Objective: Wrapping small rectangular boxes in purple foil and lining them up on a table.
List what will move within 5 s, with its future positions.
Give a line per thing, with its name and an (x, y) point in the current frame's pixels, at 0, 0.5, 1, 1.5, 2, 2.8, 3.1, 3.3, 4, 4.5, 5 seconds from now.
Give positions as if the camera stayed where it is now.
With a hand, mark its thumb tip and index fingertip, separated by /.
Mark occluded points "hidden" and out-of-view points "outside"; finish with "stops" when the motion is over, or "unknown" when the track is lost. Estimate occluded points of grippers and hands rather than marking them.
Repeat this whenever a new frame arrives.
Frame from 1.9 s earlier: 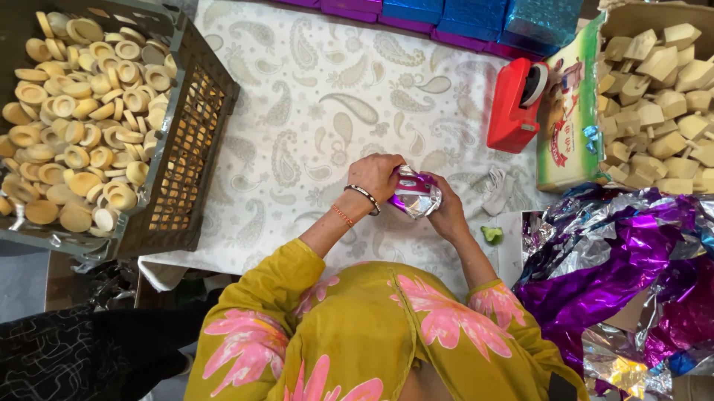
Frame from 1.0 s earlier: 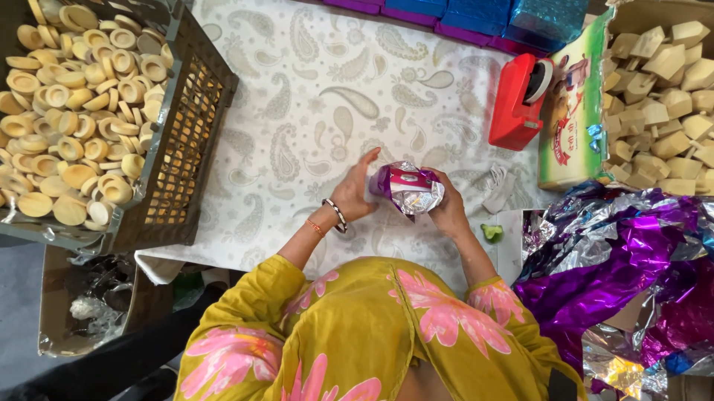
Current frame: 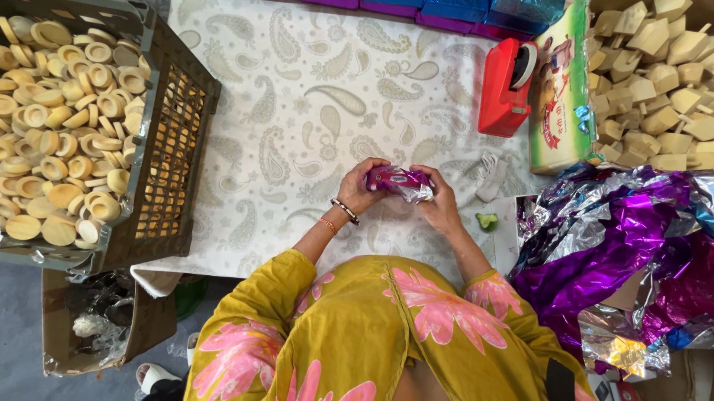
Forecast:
small box wrapped in purple foil: (398, 183) (399, 182) (414, 186) (414, 193) (405, 189) (402, 185) stops
left hand: (395, 193)/(389, 166) (401, 193)/(389, 158) (426, 181)/(424, 171) (424, 176)/(427, 175) (370, 170)/(390, 151) (399, 193)/(387, 150) (375, 191)/(394, 171) (381, 185)/(401, 176) (372, 180)/(375, 173) (394, 192)/(375, 159) (396, 185)/(389, 163)
right hand: (407, 197)/(415, 167) (408, 204)/(430, 155) (412, 198)/(420, 170) (412, 200)/(420, 172) (410, 199)/(419, 169) (399, 197)/(416, 165) (400, 196)/(416, 163) (399, 195)/(415, 162) (404, 193)/(409, 168) (409, 192)/(411, 170) (405, 186)/(413, 173)

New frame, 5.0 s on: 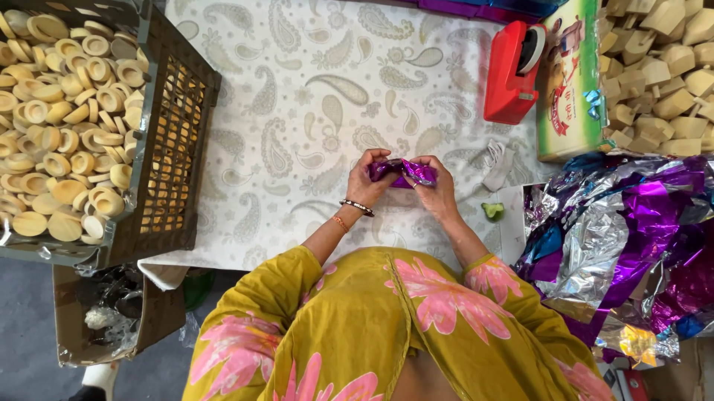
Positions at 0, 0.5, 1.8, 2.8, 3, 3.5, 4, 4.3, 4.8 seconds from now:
small box wrapped in purple foil: (402, 174) (402, 173) (401, 171) (411, 174) (417, 172) (417, 177) (398, 186) (403, 185) (402, 172)
left hand: (396, 176)/(388, 154) (398, 173)/(389, 153) (401, 163)/(393, 161) (404, 173)/(405, 153) (409, 183)/(419, 172) (422, 186)/(418, 172) (389, 194)/(385, 160) (394, 173)/(394, 167) (393, 192)/(362, 137)
right hand: (405, 177)/(413, 163) (408, 175)/(412, 162) (428, 186)/(444, 166) (412, 176)/(417, 160) (410, 180)/(416, 159) (406, 188)/(425, 160) (406, 192)/(434, 161) (407, 189)/(432, 160) (406, 183)/(432, 155)

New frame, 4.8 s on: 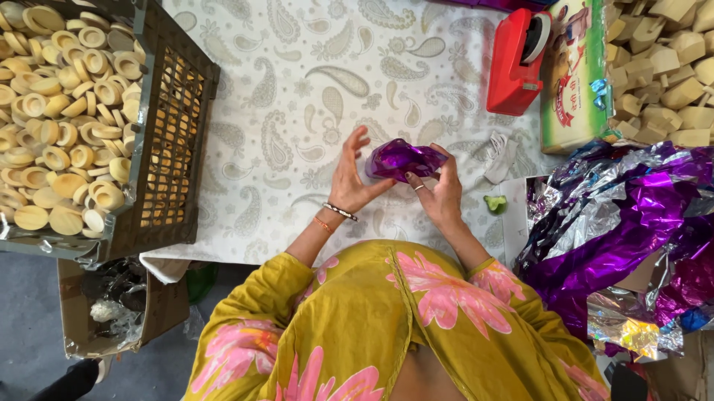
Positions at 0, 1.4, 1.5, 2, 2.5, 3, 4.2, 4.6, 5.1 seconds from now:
left hand: (394, 183)/(362, 128) (386, 177)/(363, 155) (386, 179)/(368, 155) (387, 181)/(375, 159) (380, 184)/(383, 158) (381, 183)/(380, 153) (384, 183)/(373, 146) stops
right hand: (407, 174)/(434, 146) (454, 169)/(451, 162) (449, 172)/(442, 162) (434, 175)/(416, 170) (431, 175)/(415, 169) (422, 164)/(425, 156) (416, 160)/(425, 132) (408, 160)/(404, 148) (425, 153)/(426, 147)

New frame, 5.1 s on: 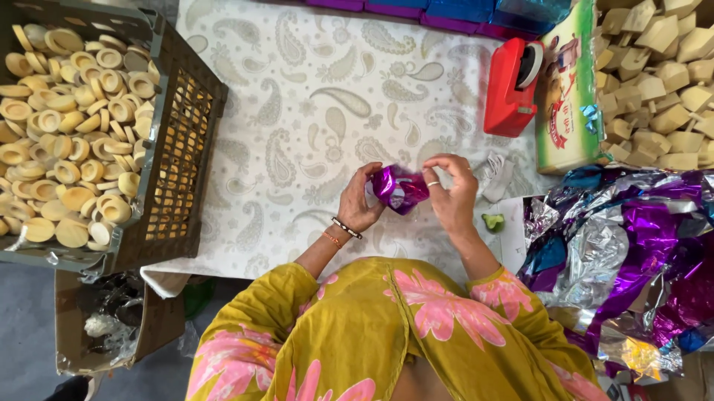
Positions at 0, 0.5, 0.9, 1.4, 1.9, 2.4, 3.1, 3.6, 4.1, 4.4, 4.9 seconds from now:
left hand: (385, 197)/(378, 163) (388, 196)/(369, 173) (386, 197)/(370, 176) (386, 199)/(371, 174) (387, 197)/(370, 174) (387, 197)/(386, 178) (387, 196)/(386, 178) (383, 200)/(377, 180) (390, 197)/(387, 179) stops
right hand: (426, 170)/(428, 165) (447, 196)/(444, 195) (425, 190)/(418, 172) (408, 188)/(410, 168) (412, 175)/(411, 165) (410, 165)/(410, 157) (420, 209)/(419, 189) (436, 196)/(426, 188) (424, 201)/(417, 191) (418, 207)/(416, 191) (408, 195)/(419, 186)

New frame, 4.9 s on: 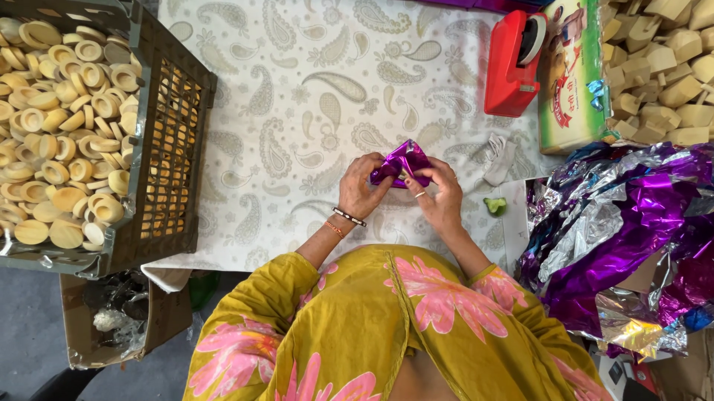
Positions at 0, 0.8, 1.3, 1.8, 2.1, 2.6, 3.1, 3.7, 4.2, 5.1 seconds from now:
right hand: (406, 183)/(417, 173) (416, 171)/(415, 160) (417, 170)/(416, 157) (416, 170)/(415, 158) (416, 172)/(415, 158) (423, 180)/(413, 171) (406, 182)/(412, 161) (414, 180)/(415, 166) (505, 359)/(479, 315) (564, 383)/(548, 325)

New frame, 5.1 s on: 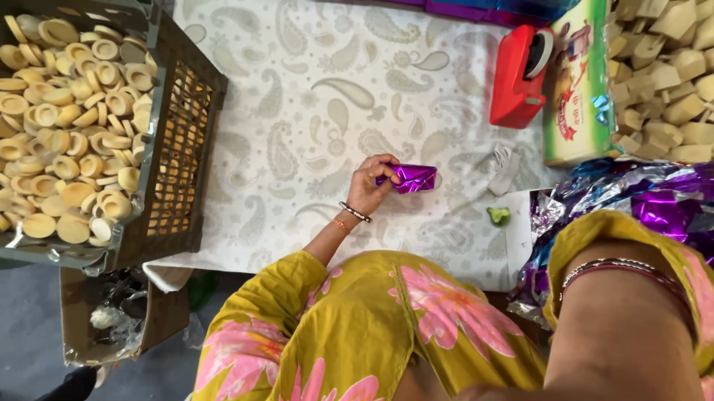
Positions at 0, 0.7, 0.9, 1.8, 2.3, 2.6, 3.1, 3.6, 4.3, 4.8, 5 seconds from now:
right hand: (558, 398)/(544, 339) (416, 198)/(420, 174) (420, 194)/(418, 175) (420, 193)/(419, 186) (421, 190)/(420, 187) (421, 191)/(422, 187) (423, 192)/(422, 171) (422, 193)/(422, 173) (421, 191)/(420, 185) stops

